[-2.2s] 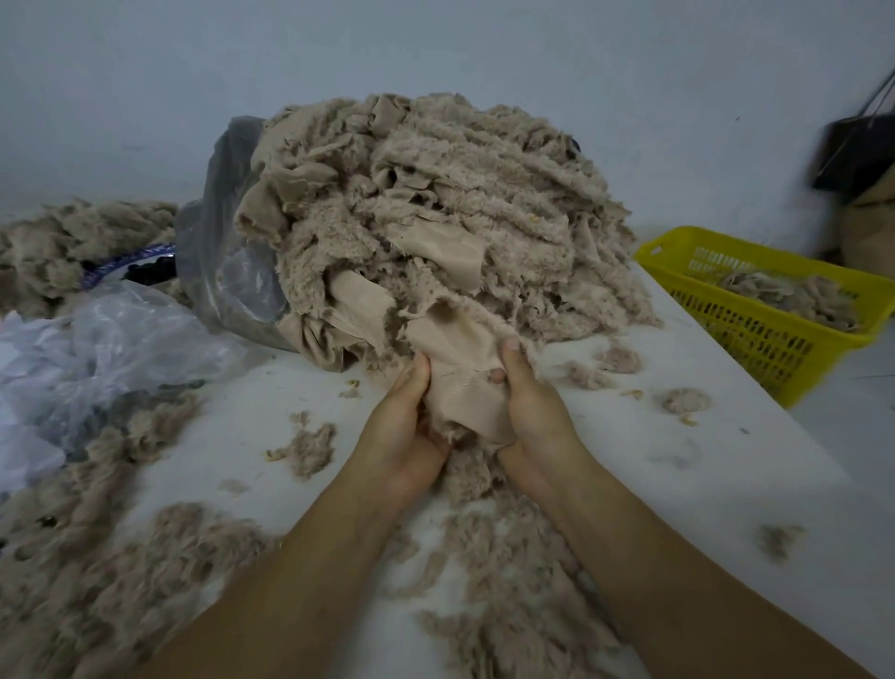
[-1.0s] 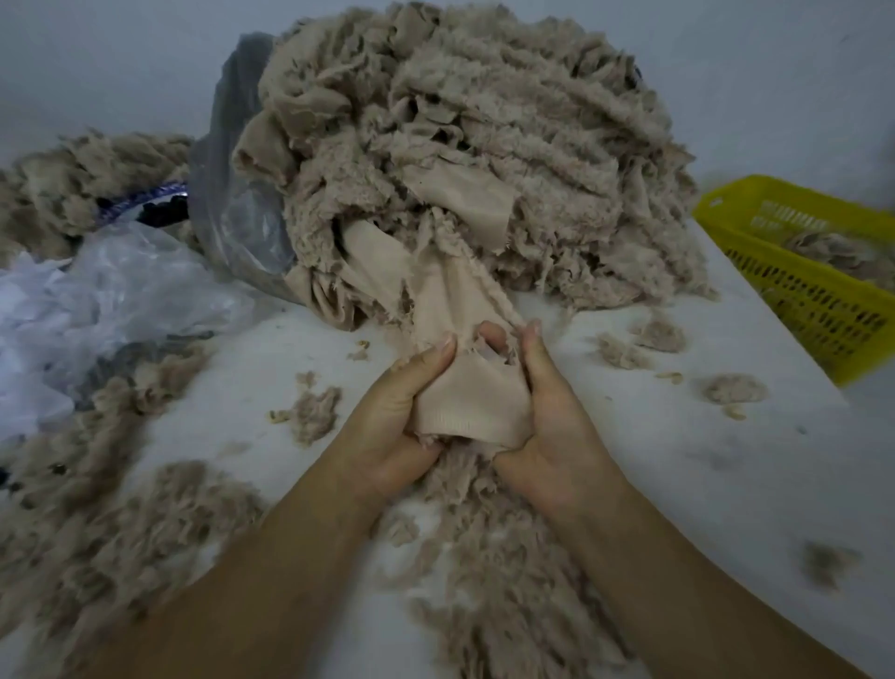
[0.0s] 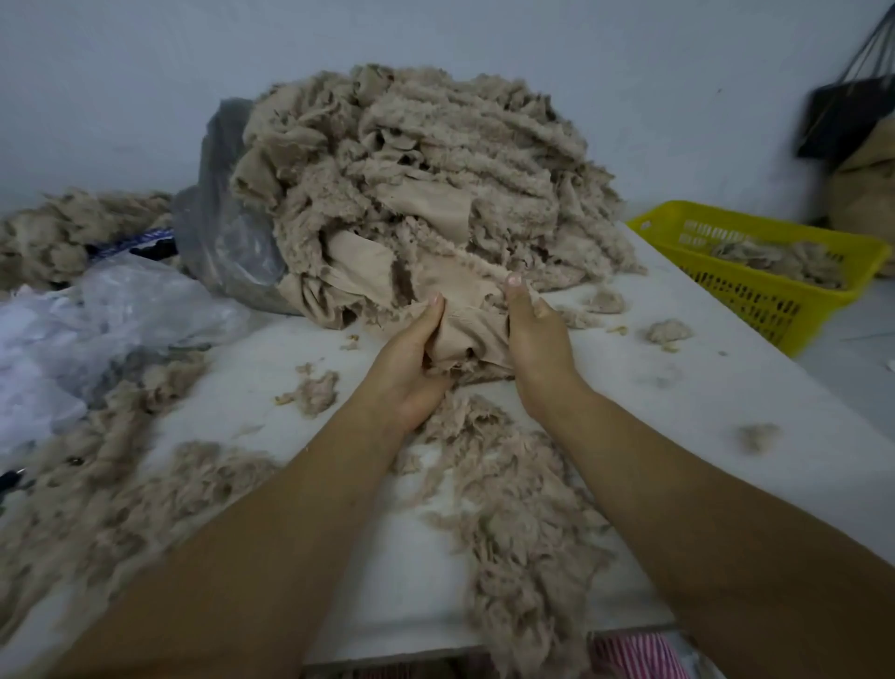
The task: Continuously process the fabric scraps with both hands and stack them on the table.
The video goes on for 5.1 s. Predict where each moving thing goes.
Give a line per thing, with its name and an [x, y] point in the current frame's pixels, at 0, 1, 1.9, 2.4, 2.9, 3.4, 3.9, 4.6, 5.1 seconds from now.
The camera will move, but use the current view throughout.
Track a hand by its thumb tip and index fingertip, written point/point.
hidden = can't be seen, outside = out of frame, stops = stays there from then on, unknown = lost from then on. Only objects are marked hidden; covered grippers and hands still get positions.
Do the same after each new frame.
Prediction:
beige furry fabric scrap: [470, 322] [452, 317] [473, 312] [456, 313] [472, 303] [459, 307] [428, 336] [442, 347] [444, 347]
left hand: [443, 297]/[481, 304] [462, 312]/[478, 317] [446, 310]/[463, 309] [482, 320]/[483, 323] [476, 367]/[464, 356] [423, 307]/[421, 329] [418, 335]/[443, 322] [446, 360]/[440, 355] [434, 305]/[445, 327]
right hand: [508, 273]/[503, 293] [459, 291]/[459, 330] [504, 261]/[503, 282] [489, 282]/[472, 295] [531, 271]/[531, 293] [545, 273]/[557, 300] [445, 334]/[410, 294] [501, 303]/[499, 325] [449, 290]/[458, 311]

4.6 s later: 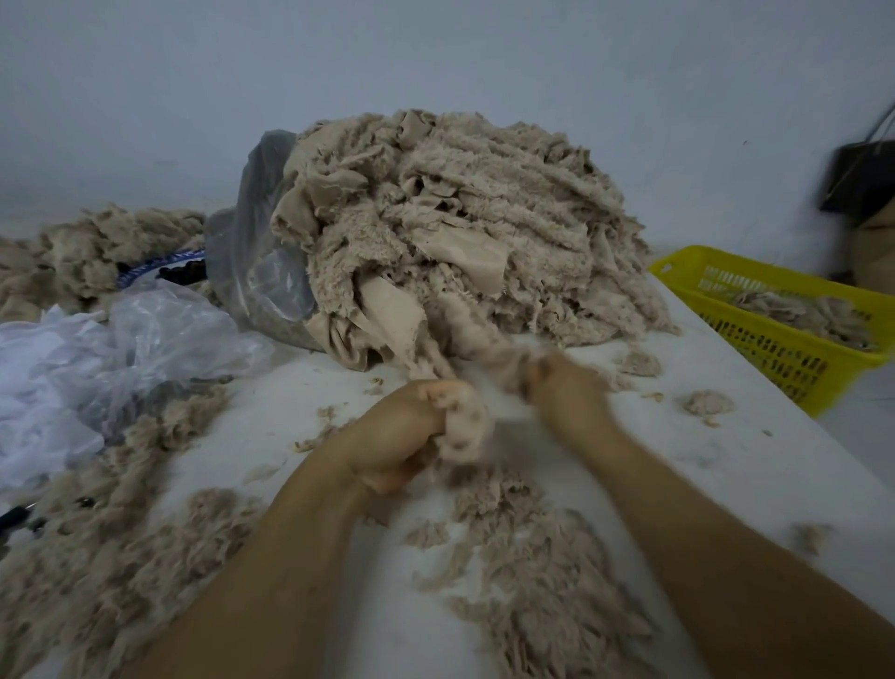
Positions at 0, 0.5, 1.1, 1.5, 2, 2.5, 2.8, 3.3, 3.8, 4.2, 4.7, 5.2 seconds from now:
beige furry fabric scrap: [473, 406] [477, 409] [516, 381] [524, 378] [474, 383] [483, 379] [471, 365] [458, 362] [441, 365] [437, 356] [508, 350] [500, 347]
left hand: [480, 426]/[478, 427] [468, 362]/[480, 389] [433, 369]/[435, 384] [507, 382]/[491, 336] [442, 340]/[471, 356] [448, 343]/[463, 371] [427, 339]/[459, 343] [381, 319]/[422, 314] [363, 325]/[396, 313] [396, 310]/[435, 303] [463, 357]/[451, 327] [450, 345]/[451, 355]
right hand: [533, 358]/[529, 381] [489, 353]/[494, 371] [578, 323]/[581, 347] [529, 321]/[517, 352] [522, 327]/[463, 361] [510, 361]/[493, 354] [568, 311]/[508, 339] [592, 315]/[578, 359] [598, 326]/[592, 366] [475, 383]/[472, 348] [560, 316]/[526, 319] [566, 321]/[539, 318]

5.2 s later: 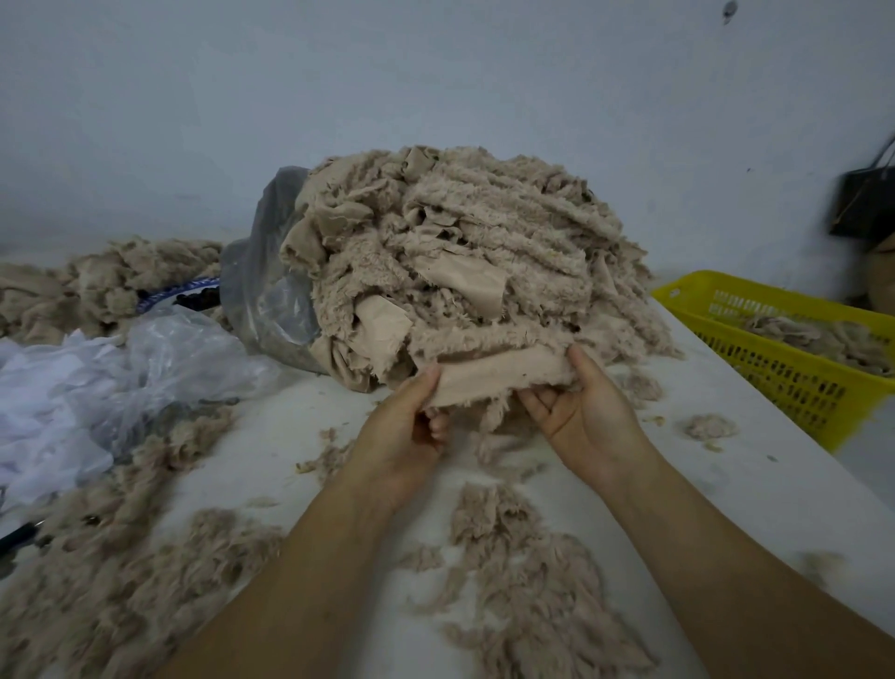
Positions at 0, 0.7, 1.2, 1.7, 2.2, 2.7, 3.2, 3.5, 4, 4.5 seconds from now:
beige furry fabric scrap: [496, 370] [477, 389] [450, 384] [452, 390] [464, 384] [470, 383] [472, 380] [491, 381] [476, 398] [470, 403]
left hand: [447, 367]/[448, 377] [413, 359]/[438, 365] [428, 361]/[452, 380] [454, 374]/[470, 395] [450, 367]/[458, 389] [460, 369]/[468, 380] [468, 372]/[465, 380] [480, 375]/[484, 384] [451, 370]/[441, 391] [428, 356]/[454, 370]
right hand: [562, 344]/[535, 341] [591, 334]/[593, 325] [466, 409]/[465, 378] [471, 395]/[456, 378] [474, 395]/[497, 405] [474, 402]/[474, 397] [522, 400]/[513, 421] [511, 437]/[517, 421] [528, 387]/[537, 397] [489, 383]/[477, 431]

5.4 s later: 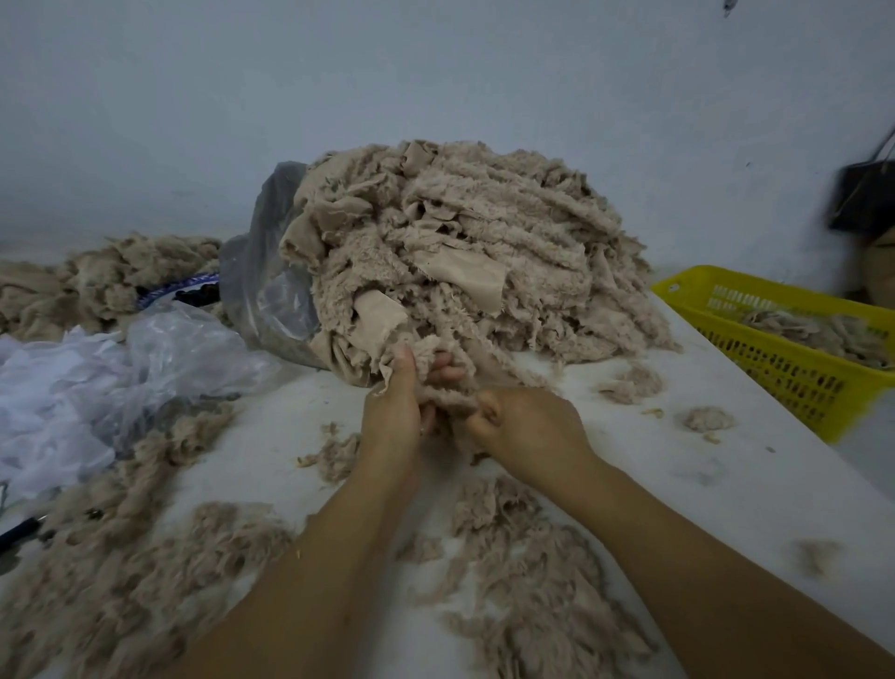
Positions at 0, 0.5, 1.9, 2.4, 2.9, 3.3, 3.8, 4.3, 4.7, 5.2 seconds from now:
beige furry fabric scrap: [442, 381] [465, 394] [456, 401] [467, 400] [476, 404] [474, 409] [467, 397] [466, 425] [506, 415] [507, 424]
left hand: [399, 345]/[453, 363] [416, 360]/[425, 364] [429, 354]/[448, 372] [466, 398]/[486, 388] [442, 349]/[489, 375] [437, 355]/[491, 377] [403, 349]/[447, 346] [395, 353]/[409, 351] [465, 350]/[501, 379] [512, 392]/[489, 412]
right hand: [473, 415]/[504, 430] [500, 371]/[491, 390] [505, 381]/[542, 411] [497, 350]/[484, 373] [524, 347]/[515, 360] [482, 357]/[473, 379] [548, 325]/[528, 362] [483, 380]/[491, 421] [511, 355]/[502, 366] [533, 339]/[514, 355]

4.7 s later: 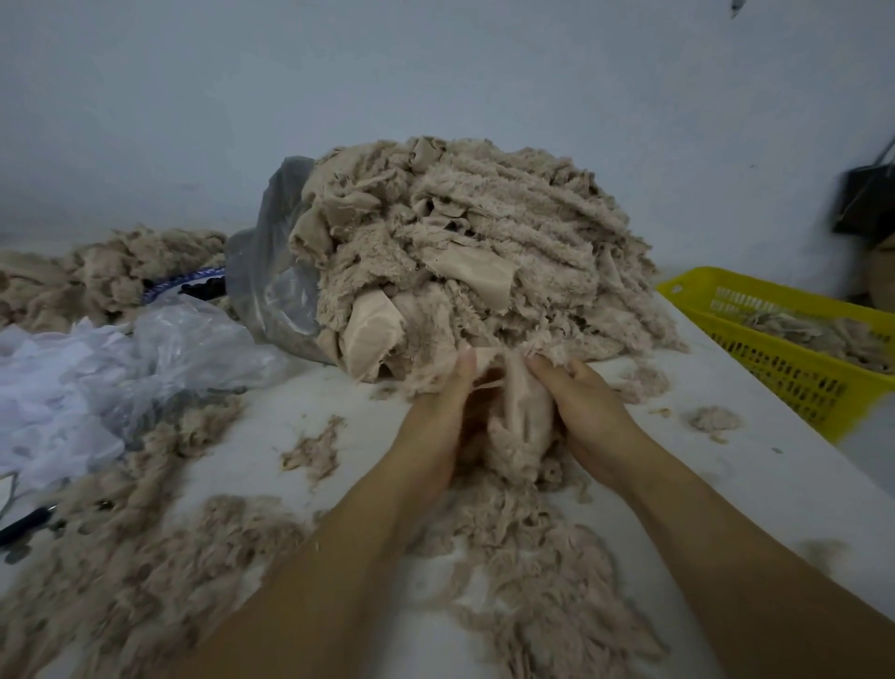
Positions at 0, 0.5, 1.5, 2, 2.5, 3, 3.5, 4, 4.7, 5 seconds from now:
beige furry fabric scrap: [515, 413] [516, 422] [493, 415] [496, 429] [438, 401] [471, 374] [489, 402] [408, 368] [804, 364] hidden
left hand: [476, 347]/[510, 377] [522, 390]/[499, 410] [505, 360]/[509, 376] [516, 377]/[524, 401] [390, 339]/[433, 340] [358, 343]/[391, 330] [467, 356]/[480, 354] [400, 347]/[420, 340] [505, 430]/[503, 406] [517, 399]/[526, 406]
right hand: [520, 353]/[510, 364] [542, 338]/[523, 353] [509, 340]/[491, 361] [510, 340]/[501, 362] [525, 348]/[518, 336] [545, 332]/[564, 373] [517, 343]/[493, 336] [542, 325]/[514, 364] [664, 326]/[629, 341] [503, 353]/[485, 378]

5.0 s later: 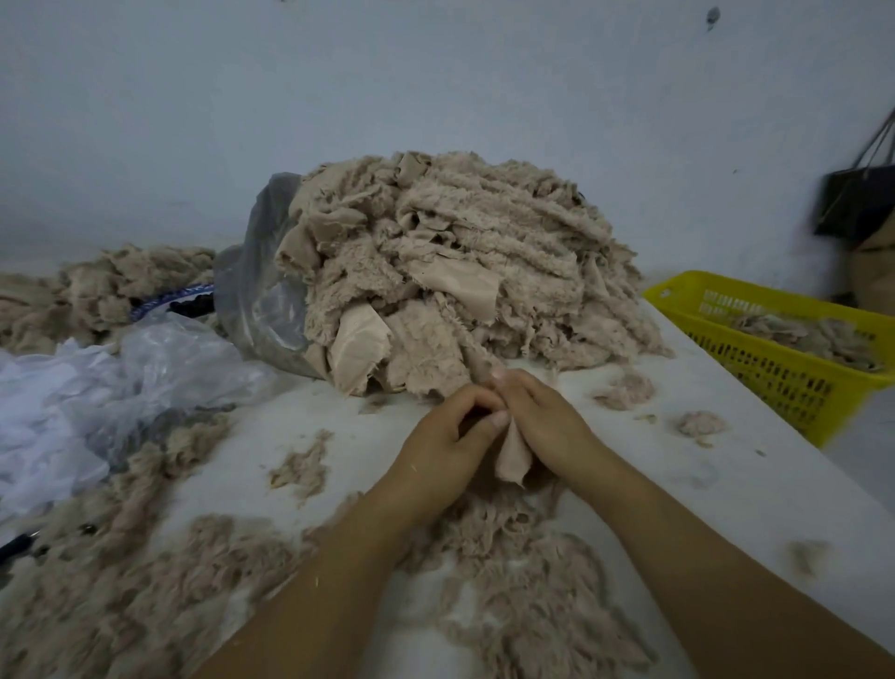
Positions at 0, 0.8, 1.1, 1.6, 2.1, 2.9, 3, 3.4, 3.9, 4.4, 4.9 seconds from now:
beige fabric strip: [510, 441] [524, 416] [490, 410] [484, 430] [477, 406] [452, 382] [453, 394] [496, 411] [477, 405] [475, 414] [475, 414]
bunch of beige fabric scraps: [460, 286] [460, 286] [460, 286] [460, 286] [460, 286] [460, 286] [460, 286] [460, 286] [460, 286] [467, 278] [498, 368]
left hand: [504, 411]/[512, 419] [456, 387]/[463, 392] [409, 346]/[440, 377] [464, 363]/[495, 398] [490, 380]/[499, 374] [455, 388]/[465, 401] [445, 381]/[463, 391] [513, 413]/[502, 446] [437, 371]/[443, 363] [473, 297]/[479, 272] [539, 407]/[556, 423]
right hand: [489, 366]/[472, 391] [562, 327]/[544, 354] [534, 346]/[524, 354] [492, 364]/[483, 356] [468, 412]/[466, 439] [478, 412]/[476, 416] [477, 427]/[481, 434] [495, 365]/[476, 387] [510, 379]/[520, 397] [529, 382]/[521, 396] [525, 401]/[509, 386]

